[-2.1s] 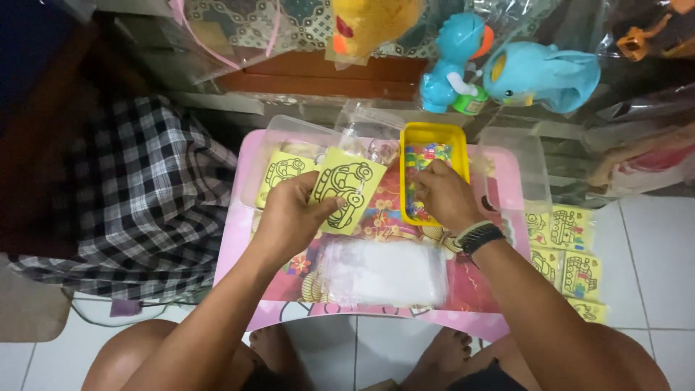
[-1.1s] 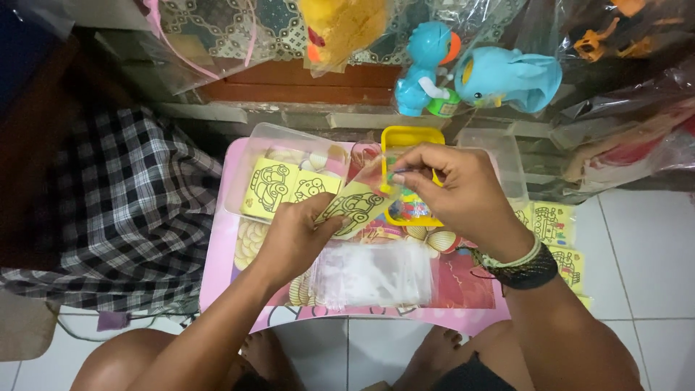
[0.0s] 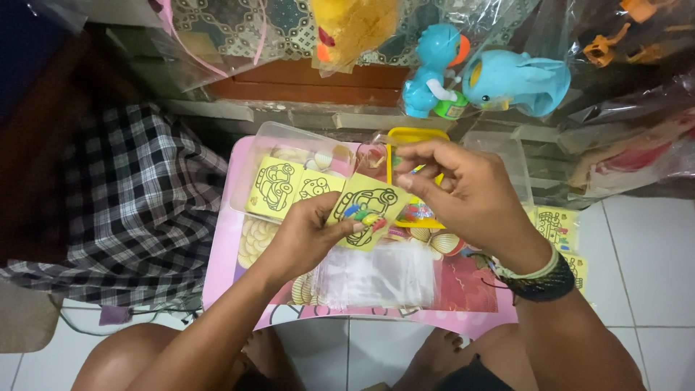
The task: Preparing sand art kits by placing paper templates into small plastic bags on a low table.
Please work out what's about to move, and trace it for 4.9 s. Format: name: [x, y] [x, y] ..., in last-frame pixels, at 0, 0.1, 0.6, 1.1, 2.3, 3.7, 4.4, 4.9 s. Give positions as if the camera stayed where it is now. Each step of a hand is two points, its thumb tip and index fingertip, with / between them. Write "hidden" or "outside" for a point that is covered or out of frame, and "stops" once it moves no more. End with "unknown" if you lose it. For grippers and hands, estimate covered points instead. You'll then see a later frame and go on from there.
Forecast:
yellow car template in clear plastic bag: [368, 211] [368, 211] [359, 197] [303, 167] [345, 192] [360, 204] [363, 222] [358, 218]
strip of colored sand packets: [365, 218] [365, 217] [358, 204] [303, 174] [340, 200] [361, 213] [352, 246] [351, 244]
left hand: [357, 230]/[357, 222] [360, 231]/[360, 223] [357, 216]/[351, 208] [307, 188]/[296, 174] [328, 209]/[323, 200] [354, 229]/[360, 207] [336, 195]/[332, 152] [338, 199]/[349, 183]
right hand: [409, 184]/[400, 157] [407, 190]/[398, 162] [398, 169]/[405, 146] [373, 160]/[377, 153] [454, 155]/[451, 145] [397, 182]/[383, 176] [406, 178]/[392, 189] [401, 185]/[405, 153]

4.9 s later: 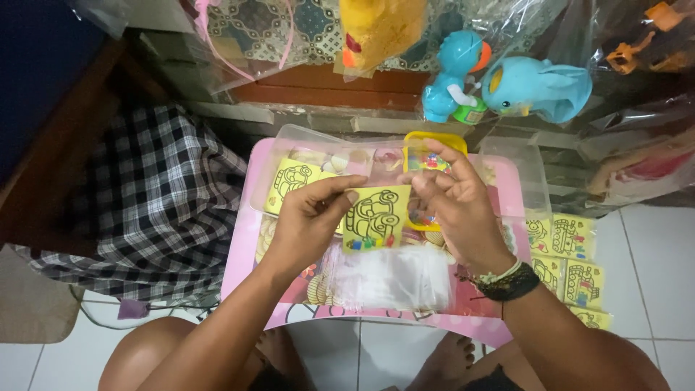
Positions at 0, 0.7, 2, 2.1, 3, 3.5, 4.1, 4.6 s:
yellow car template in clear plastic bag: [376, 216] [371, 213] [452, 223] [499, 229] [578, 317] [536, 352] [533, 347] hidden
strip of colored sand packets: [369, 242] [364, 235] [459, 256] [504, 263] [564, 332] hidden hidden hidden
left hand: [357, 198]/[367, 181] [350, 204]/[359, 185] [354, 207]/[353, 189] [345, 207]/[346, 191] [224, 201]/[243, 187] [231, 202]/[248, 191] [289, 220]/[296, 211] [353, 219]/[357, 212]
right hand: [419, 183]/[422, 150] [404, 201]/[402, 183] [477, 215]/[480, 215] [523, 224]/[526, 224] [590, 320]/[591, 320] [550, 350]/[552, 346] [560, 352]/[566, 349] [523, 225]/[523, 214]

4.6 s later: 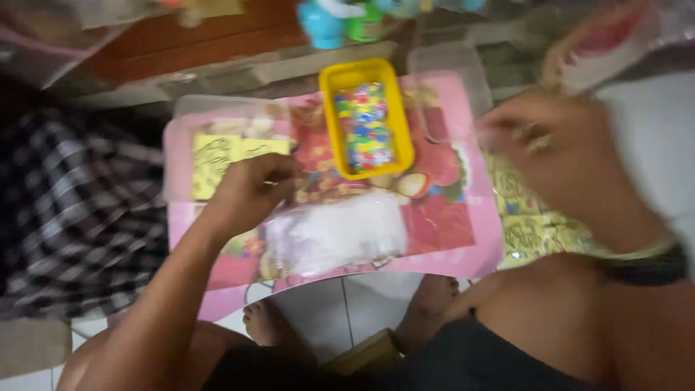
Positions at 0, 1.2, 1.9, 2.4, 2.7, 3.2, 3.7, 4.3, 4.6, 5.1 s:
yellow car template card: [217, 163] [217, 163] [217, 163] [217, 163] [217, 163] [217, 163] [220, 151] [251, 70] [264, 101] [272, 102]
small clear plastic bag: hidden [320, 223] [320, 205] [317, 220] [323, 217] [133, 146] [117, 114] [260, 187] [274, 186] [275, 184]
left hand: [295, 186]/[298, 178] [269, 187]/[269, 166] [308, 206]/[311, 200] [320, 225]/[319, 208] [317, 230]/[322, 212] [133, 157]/[127, 141] [137, 152]/[131, 147] [250, 194]/[255, 181] [257, 193]/[263, 160] [254, 183]/[264, 149]
right hand: [482, 141]/[479, 128] [342, 194]/[334, 194] [334, 214]/[337, 199] [325, 225]/[320, 210] [330, 207]/[326, 203] [249, 160]/[251, 127] [258, 132]/[262, 118] [342, 68]/[341, 62] [339, 85]/[336, 87] [342, 84]/[343, 85]

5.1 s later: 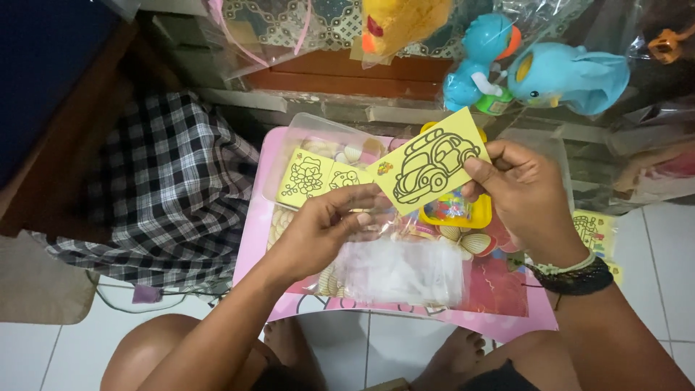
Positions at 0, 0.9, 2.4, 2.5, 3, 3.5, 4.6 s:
yellow car template card: [428, 162] [419, 187] [377, 228] [369, 237] [372, 226] [346, 216] [347, 216]
small clear plastic bag: [382, 222] [386, 235] [385, 218] [377, 227] [379, 212] [355, 198] [356, 203]
left hand: [367, 216]/[380, 190] [375, 226]/[384, 212] [375, 243]/[374, 231] [376, 241]/[376, 230] [363, 233]/[366, 225] [336, 222]/[331, 223] [335, 222]/[338, 213]
right hand: [470, 162]/[465, 162] [465, 178]/[453, 168] [411, 219]/[410, 204] [400, 232]/[400, 217] [420, 211]/[417, 205] [444, 187]/[436, 176] [428, 183]/[426, 162]

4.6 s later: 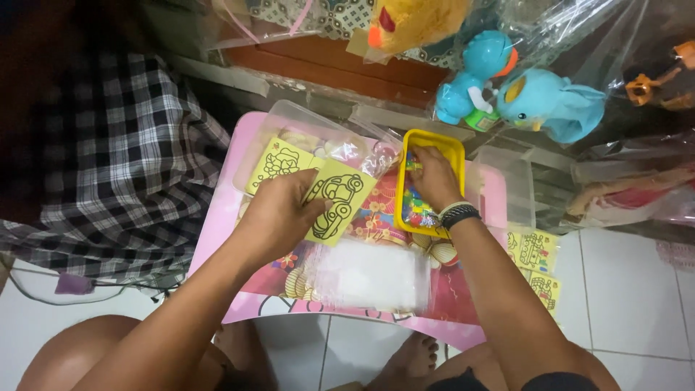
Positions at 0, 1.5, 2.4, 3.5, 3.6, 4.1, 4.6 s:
yellow car template card: [337, 202] [358, 198] [367, 198] [323, 159] [322, 159] [327, 158] [333, 166]
small clear plastic bag: [346, 188] [370, 186] [380, 185] [337, 136] [335, 136] [341, 137] [348, 145]
strip of colored sand packets: [414, 167] [421, 179] [380, 192] [332, 151] [330, 150] [334, 153] [340, 160]
left hand: [323, 207]/[326, 198] [344, 208]/[338, 202] [354, 211]/[356, 197] [309, 176]/[313, 152] [307, 175]/[314, 152] [310, 174]/[315, 155] [318, 182]/[310, 172]
right hand: [413, 172]/[412, 151] [414, 182]/[407, 179] [423, 160]/[416, 148] [381, 148]/[392, 140] [379, 148]/[391, 138] [393, 143]/[403, 140] [495, 139]/[492, 129]

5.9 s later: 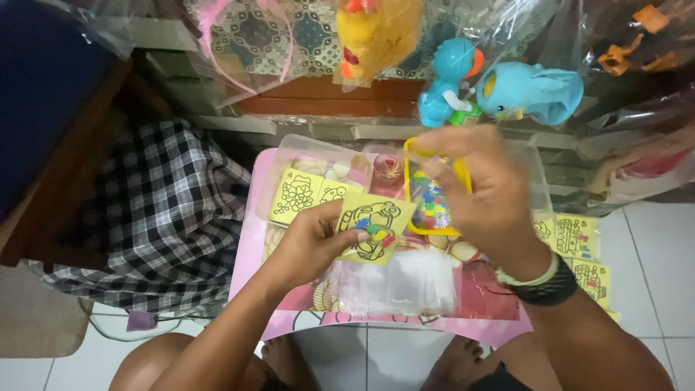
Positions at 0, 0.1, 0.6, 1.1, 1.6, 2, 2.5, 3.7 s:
yellow car template card: [372, 228] [368, 224] [371, 228] [368, 232] [370, 233] [382, 238] [368, 227] [367, 236]
small clear plastic bag: [377, 213] [372, 206] [374, 214] [371, 218] [373, 222] [383, 225] [369, 214] [367, 234]
strip of colored sand packets: [376, 232] [373, 227] [372, 242] [361, 252] [362, 251] [375, 260] [368, 250] [363, 253]
left hand: [363, 239]/[367, 229] [361, 235]/[364, 225] [370, 246]/[366, 227] [349, 221]/[354, 217] [346, 209]/[354, 198] [358, 222]/[367, 197] [347, 215]/[353, 193] [344, 223]/[347, 213]
right hand: [430, 175]/[419, 147] [447, 166]/[453, 119] [405, 192]/[395, 191] [396, 192]/[389, 198] [403, 197]/[391, 208] [415, 186]/[396, 199] [398, 203]/[413, 155] [391, 217]/[392, 212]

